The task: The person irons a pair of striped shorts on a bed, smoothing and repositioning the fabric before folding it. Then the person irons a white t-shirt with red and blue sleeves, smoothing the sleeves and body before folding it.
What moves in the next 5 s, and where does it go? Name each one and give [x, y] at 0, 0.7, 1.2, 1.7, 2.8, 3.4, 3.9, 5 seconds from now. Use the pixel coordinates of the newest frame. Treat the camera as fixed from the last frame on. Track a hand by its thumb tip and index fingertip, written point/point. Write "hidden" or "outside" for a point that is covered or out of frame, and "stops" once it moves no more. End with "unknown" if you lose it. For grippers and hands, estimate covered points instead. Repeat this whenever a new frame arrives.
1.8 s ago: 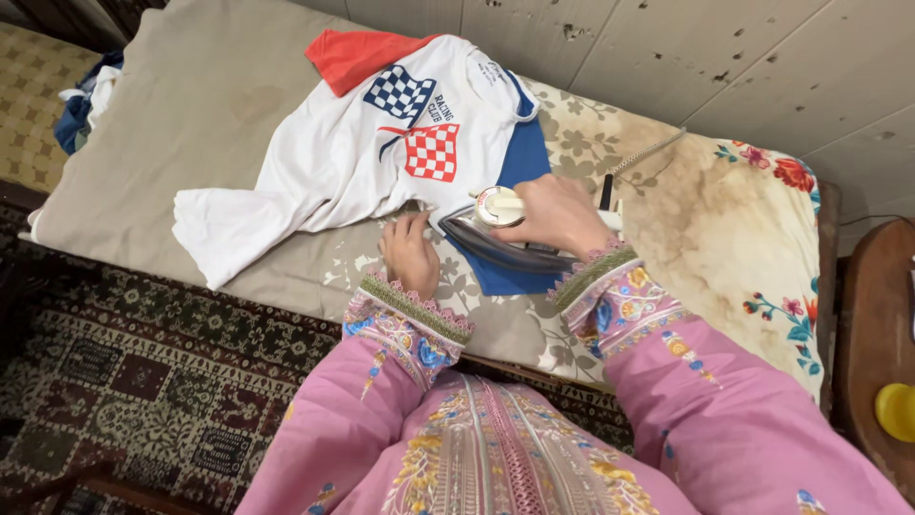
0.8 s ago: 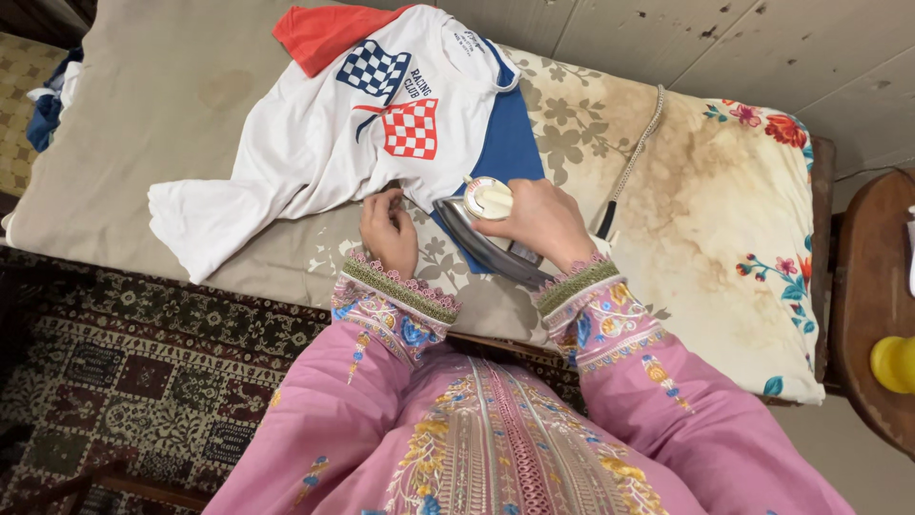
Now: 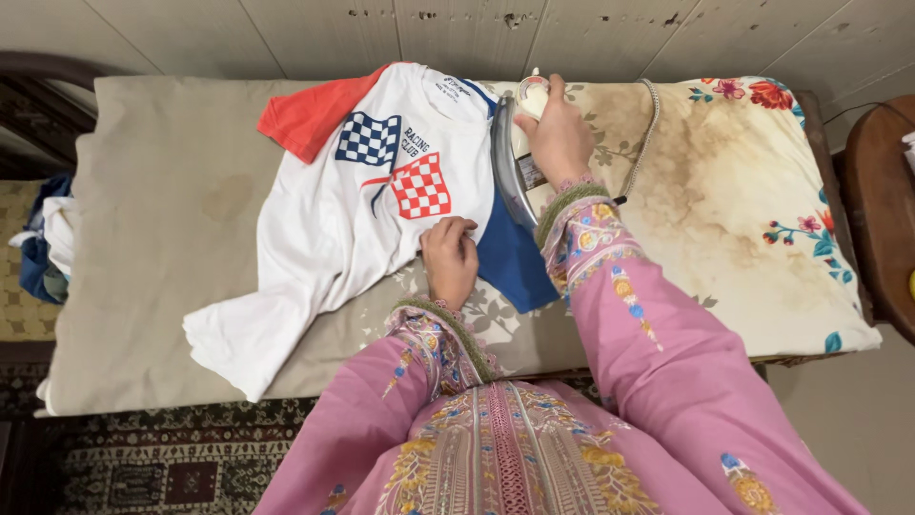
white t-shirt with red and blue sleeves: [375, 200] [358, 190] [354, 192] [374, 194] [407, 205] [369, 172] outside [442, 164]
cream electric iron: [526, 160] [523, 215] [527, 225] [547, 228] [672, 266] [736, 223] stops
left hand: [465, 237]/[472, 226] [451, 223]/[456, 209] [442, 224]/[448, 208] [441, 221]/[446, 203] [503, 188]/[504, 177] [482, 100]/[485, 97] outside [340, 212]/[318, 194]
right hand: [518, 120]/[556, 75] [515, 181]/[546, 157] [515, 191]/[547, 161] [531, 207]/[547, 176] [649, 264]/[648, 224] [557, 234]/[578, 217] outside [675, 177]/[726, 134]

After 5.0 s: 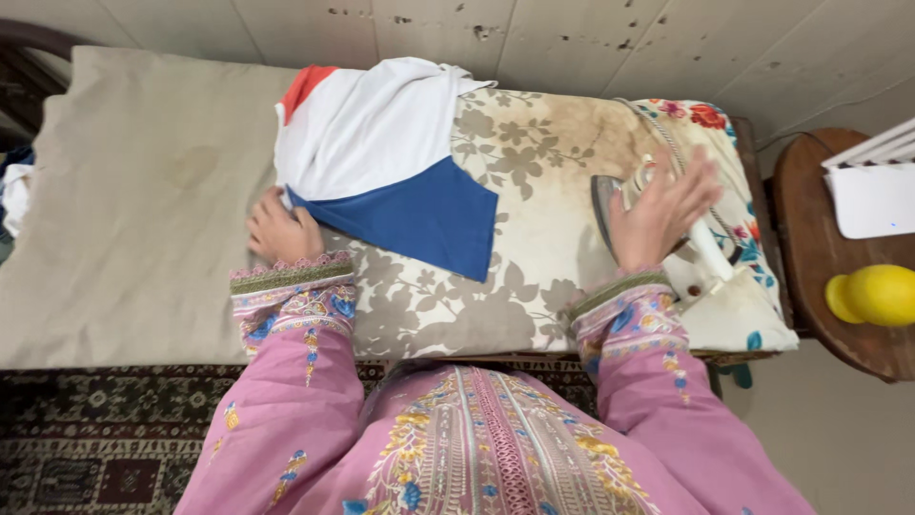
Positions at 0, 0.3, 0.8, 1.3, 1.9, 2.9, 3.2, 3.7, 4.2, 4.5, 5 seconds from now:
white t-shirt with red and blue sleeves: [389, 157] [389, 166] [349, 177] [343, 157] [340, 178] [370, 159] [371, 158] [333, 177] [276, 4] [213, 62] [239, 137]
cream electric iron: [672, 243] [643, 221] [417, 235] [329, 237] [437, 215] [612, 204] [632, 222] stops
left hand: [298, 208]/[277, 188] [312, 209]/[283, 211] [290, 217]/[274, 216] [229, 244]/[208, 239] [268, 227]/[254, 228] [416, 213]/[379, 178] [336, 220]/[277, 237] [332, 229]/[328, 238] outside [22, 80]/outside [276, 235]/[272, 199]
right hand: [613, 191]/[655, 154] [612, 198]/[650, 171] [382, 235]/[382, 187] [300, 248]/[298, 197] [415, 202]/[447, 167] [583, 187]/[615, 157] [523, 177]/[568, 126] [309, 121]/[270, 92] outside [327, 123]/[330, 119] [412, 166]/[412, 141]

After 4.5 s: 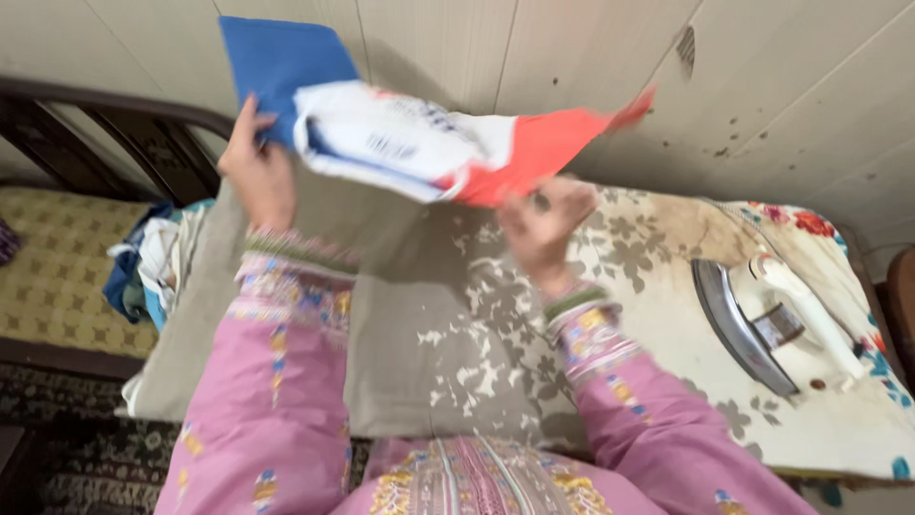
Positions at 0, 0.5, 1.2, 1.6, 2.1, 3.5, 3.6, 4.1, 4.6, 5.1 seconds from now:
white t-shirt with red and blue sleeves: [415, 143] [401, 198] [408, 218] [412, 215] [413, 212] [375, 232] [373, 233] [377, 240] [374, 238] [374, 231]
cream electric iron: [772, 323] [772, 323] [772, 323] [772, 323] [736, 289] [453, 309] [468, 312] [404, 315] [472, 318] [418, 309]
left hand: [264, 147]/[254, 100] [417, 288]/[421, 256] [390, 274]/[389, 275] [554, 305]/[557, 268] [439, 280]/[417, 268] [351, 305]/[339, 309] [342, 300]/[336, 307] [309, 301]/[316, 309] [356, 300]/[333, 304] [325, 294]/[310, 294]
right hand: [500, 201]/[507, 199] [543, 236]/[547, 213] [564, 308]/[566, 305] [739, 274]/[799, 236] [694, 267]/[728, 192] [424, 321]/[401, 275] [442, 320]/[420, 275] [371, 322]/[346, 277] [452, 318]/[430, 275] [390, 305]/[364, 260]

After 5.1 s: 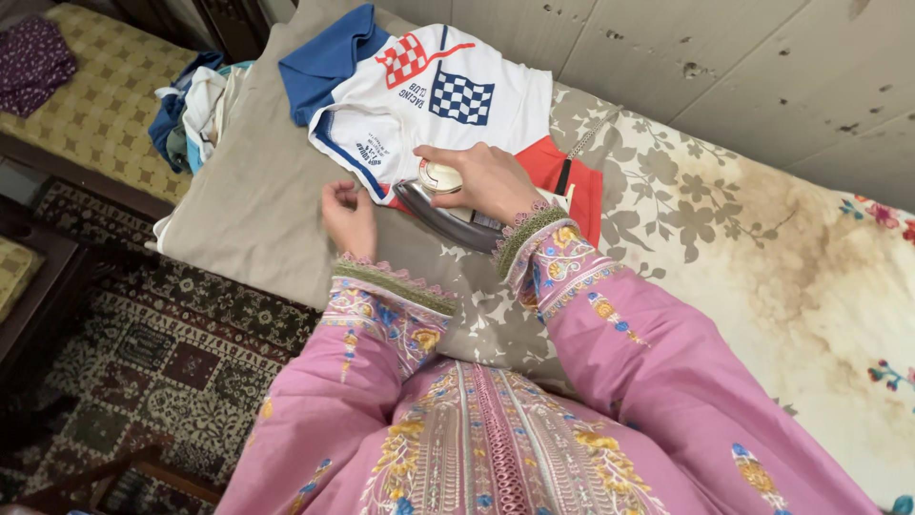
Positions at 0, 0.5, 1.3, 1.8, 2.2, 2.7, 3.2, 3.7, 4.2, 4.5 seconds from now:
white t-shirt with red and blue sleeves: [436, 122] [425, 111] [425, 100] [437, 101] [449, 113] [460, 114] [321, 70] [397, 128] [442, 112] [436, 116]
cream electric iron: [469, 207] [571, 198] [570, 173] [617, 192] [742, 249] [777, 281] stops
left hand: [364, 189]/[349, 186] [480, 206]/[467, 164] [485, 200]/[465, 155] [488, 196]/[469, 154] [424, 197]/[376, 168] [417, 122]/[412, 130] [88, 13]/[102, 4] outside [468, 199]/[459, 219] [496, 213]/[471, 198]
right hand: [435, 205]/[418, 151] [547, 186]/[583, 138] [553, 167]/[591, 119] [593, 179]/[627, 130] [701, 227]/[763, 185] [524, 235]/[545, 192] [459, 179]/[428, 143] [547, 203]/[535, 199] [568, 223]/[575, 204] [571, 224]/[565, 214]

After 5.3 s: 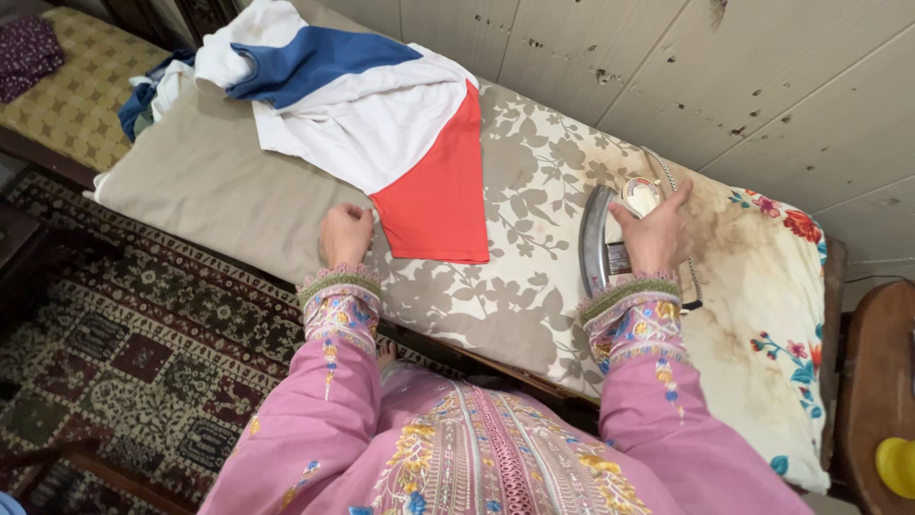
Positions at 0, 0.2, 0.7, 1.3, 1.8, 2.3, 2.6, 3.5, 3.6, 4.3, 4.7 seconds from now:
white t-shirt with red and blue sleeves: [372, 126] [378, 131] [352, 118] [372, 145] [370, 133] [319, 110] [338, 113] [302, 97] [308, 97] [333, 98] [366, 110]
cream electric iron: [626, 246] [598, 248] [372, 218] [407, 245] [447, 261] [429, 201] [411, 156] [397, 127] [382, 154] [537, 227] [789, 212]
left hand: [372, 212]/[366, 216] [368, 188]/[367, 196] [346, 188]/[341, 200] [392, 270]/[392, 284] [353, 231]/[353, 232] [435, 124]/[459, 93] [468, 123]/[476, 115] [445, 88]/[448, 83] [446, 95]/[450, 91] [466, 207]/[451, 165] [481, 213]/[463, 167]
right hand: [612, 207]/[690, 182] [583, 221]/[613, 212] [391, 227]/[400, 191] [405, 232]/[410, 200] [431, 248]/[440, 216] [446, 199]/[505, 167] [442, 186]/[478, 148] [437, 145]/[459, 108] [423, 187]/[438, 142] [544, 215]/[580, 158] [735, 210]/[826, 203]

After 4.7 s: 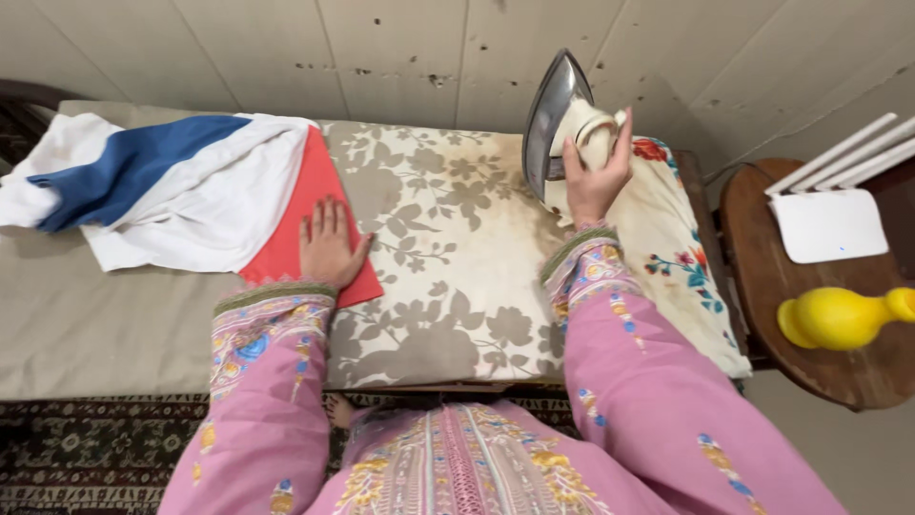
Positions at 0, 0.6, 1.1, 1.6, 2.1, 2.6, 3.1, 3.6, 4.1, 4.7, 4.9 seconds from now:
white t-shirt with red and blue sleeves: [200, 193] [187, 214] [173, 284] [86, 347] outside outside outside [208, 319] [306, 271] stops
cream electric iron: [572, 132] [608, 184] [542, 201] stops
left hand: [371, 233]/[335, 199] [315, 215]/[307, 201] [239, 370]/[230, 364] outside outside outside outside outside [143, 142]/[138, 141] [169, 257]/[137, 259] [165, 302]/[150, 309]
right hand: [565, 138]/[625, 102] [593, 197]/[626, 185] [314, 230]/[330, 197] [234, 243]/[238, 247] [241, 247]/[259, 207] [140, 327]/[123, 291] [334, 214]/[331, 209] [402, 61]/[404, 50] [405, 145]/[411, 142] [425, 253]/[453, 237] [428, 293]/[452, 277]

